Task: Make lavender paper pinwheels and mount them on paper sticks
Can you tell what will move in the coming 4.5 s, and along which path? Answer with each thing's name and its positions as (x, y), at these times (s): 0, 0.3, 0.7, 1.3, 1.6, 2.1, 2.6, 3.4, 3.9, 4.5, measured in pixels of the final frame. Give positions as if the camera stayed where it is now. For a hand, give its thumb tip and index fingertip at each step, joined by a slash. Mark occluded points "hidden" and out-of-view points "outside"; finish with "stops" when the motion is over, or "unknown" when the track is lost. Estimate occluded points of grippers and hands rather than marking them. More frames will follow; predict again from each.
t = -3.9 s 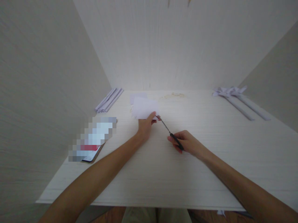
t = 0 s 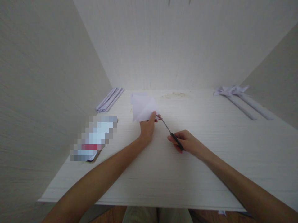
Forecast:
black-handled scissors: (171, 133) (171, 133) (174, 125) (171, 96) (166, 95) stops
creased lavender paper square: (144, 108) (143, 108) (145, 108) (164, 115) (163, 116) (162, 115) (156, 112) (160, 112) stops
left hand: (155, 111)/(158, 115) (155, 111)/(157, 115) (156, 112)/(158, 115) (173, 126)/(173, 132) (171, 125)/(172, 131) (170, 123)/(172, 129) (165, 119)/(165, 123) (167, 121)/(164, 127) (168, 121)/(165, 124) (169, 122)/(167, 123)
right hand: (166, 138)/(177, 147) (167, 138)/(178, 149) (169, 132)/(173, 139) (175, 100)/(175, 98) (169, 97)/(170, 96) (168, 97)/(166, 98) (175, 87)/(170, 93) (169, 129)/(171, 129) stops

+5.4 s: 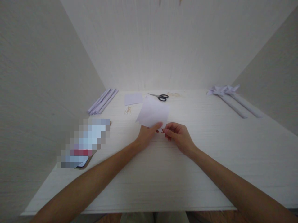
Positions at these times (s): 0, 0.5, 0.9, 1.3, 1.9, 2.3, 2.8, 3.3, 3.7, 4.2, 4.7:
creased lavender paper square: (153, 113) (153, 113) (153, 113) (154, 113) (153, 113) (156, 113) (162, 118) (160, 113) (161, 116) (157, 114) (155, 114)
left hand: (162, 122)/(159, 124) (162, 122)/(160, 125) (162, 123)/(159, 123) (162, 123)/(159, 124) (162, 122)/(160, 125) (163, 124)/(161, 125) (165, 125)/(162, 125) (153, 117)/(152, 118) (159, 122)/(157, 125) (164, 124)/(162, 124) (161, 122)/(159, 116)
right hand: (163, 130)/(165, 131) (166, 127)/(166, 132) (164, 128)/(164, 131) (164, 127)/(164, 132) (163, 130)/(164, 131) (161, 133)/(163, 135) (160, 133)/(162, 135) (163, 128)/(165, 133) (173, 120)/(175, 123) (163, 127)/(164, 133) (162, 132)/(163, 133)

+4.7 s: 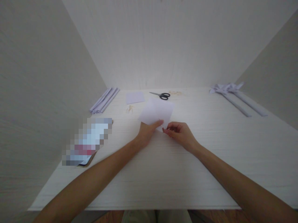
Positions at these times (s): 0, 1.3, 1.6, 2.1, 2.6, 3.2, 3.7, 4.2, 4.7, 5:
creased lavender paper square: (157, 112) (160, 113) (164, 114) (165, 108) (158, 111) (158, 111) (157, 111) (161, 112) (156, 110) (159, 111)
left hand: (163, 120)/(160, 115) (166, 122)/(163, 117) (166, 122)/(164, 121) (162, 120)/(162, 119) (165, 122)/(163, 116) (164, 122)/(162, 114) (164, 121)/(163, 116) (166, 123)/(164, 116) (163, 119)/(162, 113) (165, 121)/(163, 113)
right hand: (164, 131)/(165, 132) (163, 128)/(167, 131) (164, 129)/(164, 133) (176, 117)/(178, 121) (164, 128)/(167, 132) (164, 131)/(165, 133) (162, 131)/(165, 132) (163, 131)/(167, 134) (166, 127)/(168, 129) (168, 127)/(167, 122)

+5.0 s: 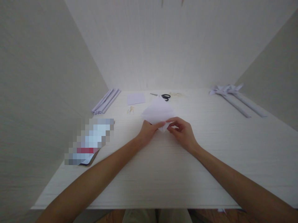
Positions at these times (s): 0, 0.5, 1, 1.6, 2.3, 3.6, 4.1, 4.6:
creased lavender paper square: (159, 112) (159, 117) (156, 115) (160, 118) (164, 119) stops
left hand: (165, 122)/(163, 114) (158, 115)/(156, 111) (156, 114)/(154, 112) (160, 117)/(159, 115) (164, 120)/(163, 120) stops
right hand: (168, 127)/(167, 122) (167, 129)/(166, 124) (168, 129)/(168, 124) (164, 130)/(164, 129) (167, 123)/(166, 128) stops

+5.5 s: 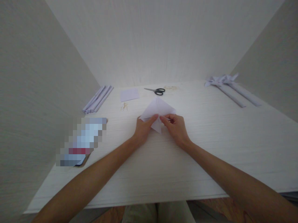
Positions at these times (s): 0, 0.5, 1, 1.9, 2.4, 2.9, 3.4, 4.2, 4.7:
creased lavender paper square: (158, 113) (158, 113) (157, 114) (160, 116) (164, 131) (164, 132) (156, 118) stops
left hand: (157, 115)/(157, 115) (157, 115)/(157, 115) (158, 116)/(157, 115) (158, 117)/(160, 113) (160, 130)/(161, 130) (162, 133)/(163, 132) (156, 118)/(156, 116) (159, 119)/(158, 120) (159, 119)/(159, 119)
right hand: (161, 117)/(159, 121) (161, 117)/(159, 121) (160, 117)/(160, 121) (165, 114)/(175, 107) (167, 130)/(165, 113) (166, 131)/(164, 115) (172, 111)/(174, 109) (162, 118)/(164, 120) (160, 118)/(162, 121)

